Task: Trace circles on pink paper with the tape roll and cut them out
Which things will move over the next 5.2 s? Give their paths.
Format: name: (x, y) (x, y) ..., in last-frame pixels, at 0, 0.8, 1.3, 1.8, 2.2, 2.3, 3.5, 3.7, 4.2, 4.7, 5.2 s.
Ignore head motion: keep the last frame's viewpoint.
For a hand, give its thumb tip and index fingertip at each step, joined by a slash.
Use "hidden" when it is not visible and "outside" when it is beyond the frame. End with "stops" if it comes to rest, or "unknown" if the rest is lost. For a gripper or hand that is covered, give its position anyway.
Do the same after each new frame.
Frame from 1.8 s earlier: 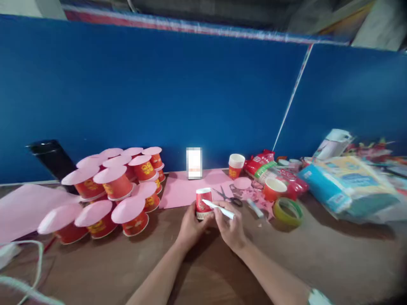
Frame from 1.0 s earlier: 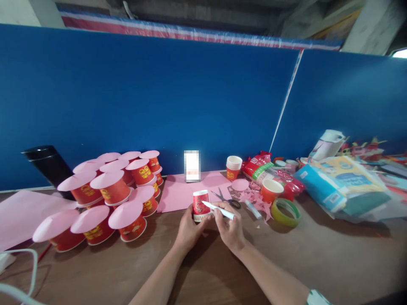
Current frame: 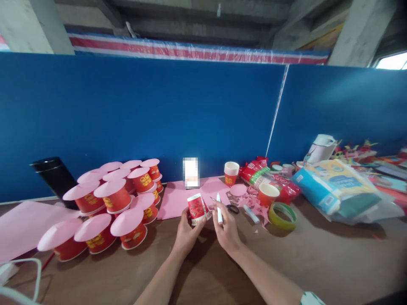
red paper cup with white base: (198, 208) (198, 207) (203, 208) (208, 209) (211, 208) (212, 208) (185, 209) (187, 208) (194, 212) (196, 216) (204, 207)
white pen: (219, 208) (216, 212) (219, 215) (222, 216) (223, 213) (223, 213) (215, 216) (214, 217) (210, 221) (211, 214) (212, 208)
left hand: (203, 217)/(195, 207) (196, 217)/(192, 205) (203, 223)/(189, 206) (205, 226)/(200, 213) (205, 228)/(203, 214) (205, 228)/(203, 214) (193, 218)/(188, 213) (194, 218)/(189, 214) (199, 224)/(197, 216) (204, 227)/(201, 220) (196, 217)/(195, 214)
right hand: (216, 212)/(212, 201) (213, 216)/(209, 206) (215, 214)/(211, 204) (217, 213)/(213, 203) (217, 211)/(215, 204) (217, 211)/(215, 205) (208, 220)/(207, 209) (205, 224)/(205, 211) (199, 232)/(201, 208) (197, 237)/(198, 214) (202, 225)/(209, 205)

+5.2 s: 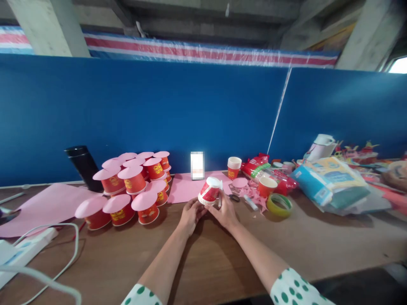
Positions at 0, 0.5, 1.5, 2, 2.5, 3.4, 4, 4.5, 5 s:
red paper cup with white base: (210, 191) (206, 195) (197, 202) (194, 202) (194, 206) stops
white pen: (216, 192) (218, 188) (219, 183) (219, 176) (231, 176) stops
left hand: (202, 199)/(201, 198) (200, 198)/(195, 191) (204, 202)/(194, 192) (201, 201)/(190, 190) (220, 221)/(219, 203) (227, 227)/(230, 227) (227, 228)/(229, 228) (227, 227)/(228, 228) (227, 226)/(231, 226)
right hand: (208, 205)/(214, 190) (206, 210)/(211, 192) (217, 201)/(210, 194) (220, 196)/(219, 183) (238, 189)/(235, 180) (203, 195)/(206, 196) (209, 192)/(206, 193) (218, 192)/(214, 192) (244, 182)/(242, 183)

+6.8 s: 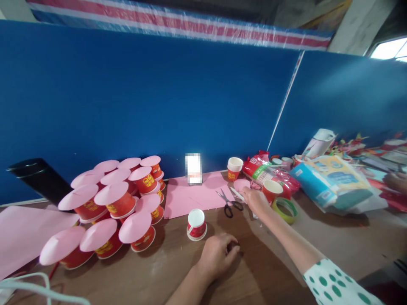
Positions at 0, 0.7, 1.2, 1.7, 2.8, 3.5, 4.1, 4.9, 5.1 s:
right hand: (242, 192)/(243, 194) (244, 196)/(239, 194) (243, 196)/(243, 198) (240, 195)/(239, 197) (240, 196)/(242, 199) (224, 210)/(222, 208) (205, 206)/(204, 205) (223, 210)/(218, 208) (248, 206)/(247, 200)

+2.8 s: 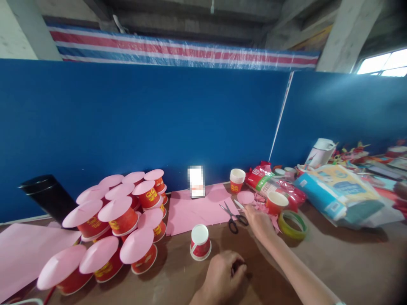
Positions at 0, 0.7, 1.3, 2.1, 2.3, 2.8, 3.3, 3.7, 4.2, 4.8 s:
white and blue glue stick: (260, 224) (260, 224) (260, 224) (260, 224) (259, 223) (258, 220) (256, 209) (250, 219) (239, 239) (237, 245)
left hand: (241, 268)/(246, 267) (241, 268)/(243, 270) (242, 269)/(245, 268) (243, 265)/(245, 269) (243, 264)/(246, 266) (243, 263)/(246, 266) (245, 265)/(247, 268) (245, 266)/(246, 269) (241, 257)/(237, 241) (243, 259)/(243, 253)
right hand: (245, 210)/(246, 212) (228, 224)/(226, 223) (208, 221)/(207, 220) (228, 225)/(223, 223) (253, 220)/(252, 213) (262, 223)/(264, 222) (255, 211)/(258, 207) unknown

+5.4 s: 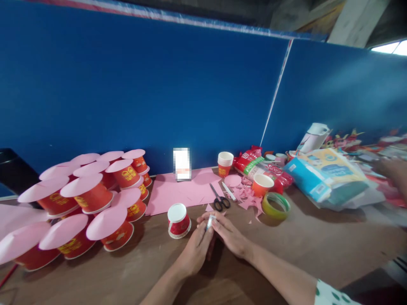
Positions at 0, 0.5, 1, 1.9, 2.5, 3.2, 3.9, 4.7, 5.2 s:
white and blue glue stick: (210, 223) (210, 224) (210, 224) (208, 227) (209, 228) (209, 227) (210, 228) (204, 232) (201, 229)
small pink paper scrap: (209, 208) (209, 208) (209, 208) (209, 208) (212, 210) (221, 215) hidden hidden hidden
left hand: (215, 228)/(218, 221) (215, 226)/(219, 219) (215, 226)/(220, 221) (210, 226)/(216, 229) (211, 226)/(215, 229) (211, 227)/(216, 230) (211, 227)/(217, 227) (215, 229)/(216, 228) (210, 225)/(214, 228)
right hand: (213, 220)/(205, 220) (215, 219)/(209, 223) (217, 217)/(210, 222) (233, 203)/(232, 201) (221, 214)/(222, 211) (223, 215)/(221, 215) (231, 201)/(229, 202) (216, 201)/(214, 201) (195, 197)/(196, 195)

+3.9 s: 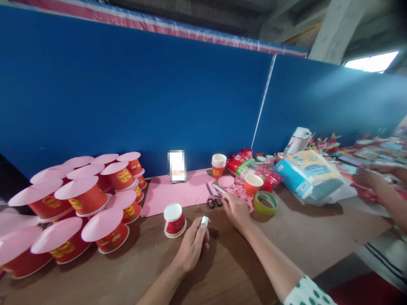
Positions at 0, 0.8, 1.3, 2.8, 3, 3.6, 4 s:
right hand: (224, 200)/(222, 201) (210, 200)/(208, 200) (190, 197)/(191, 196) (238, 192)/(237, 192) (235, 194)/(236, 194) (245, 218)/(245, 221) (241, 196)/(240, 195)

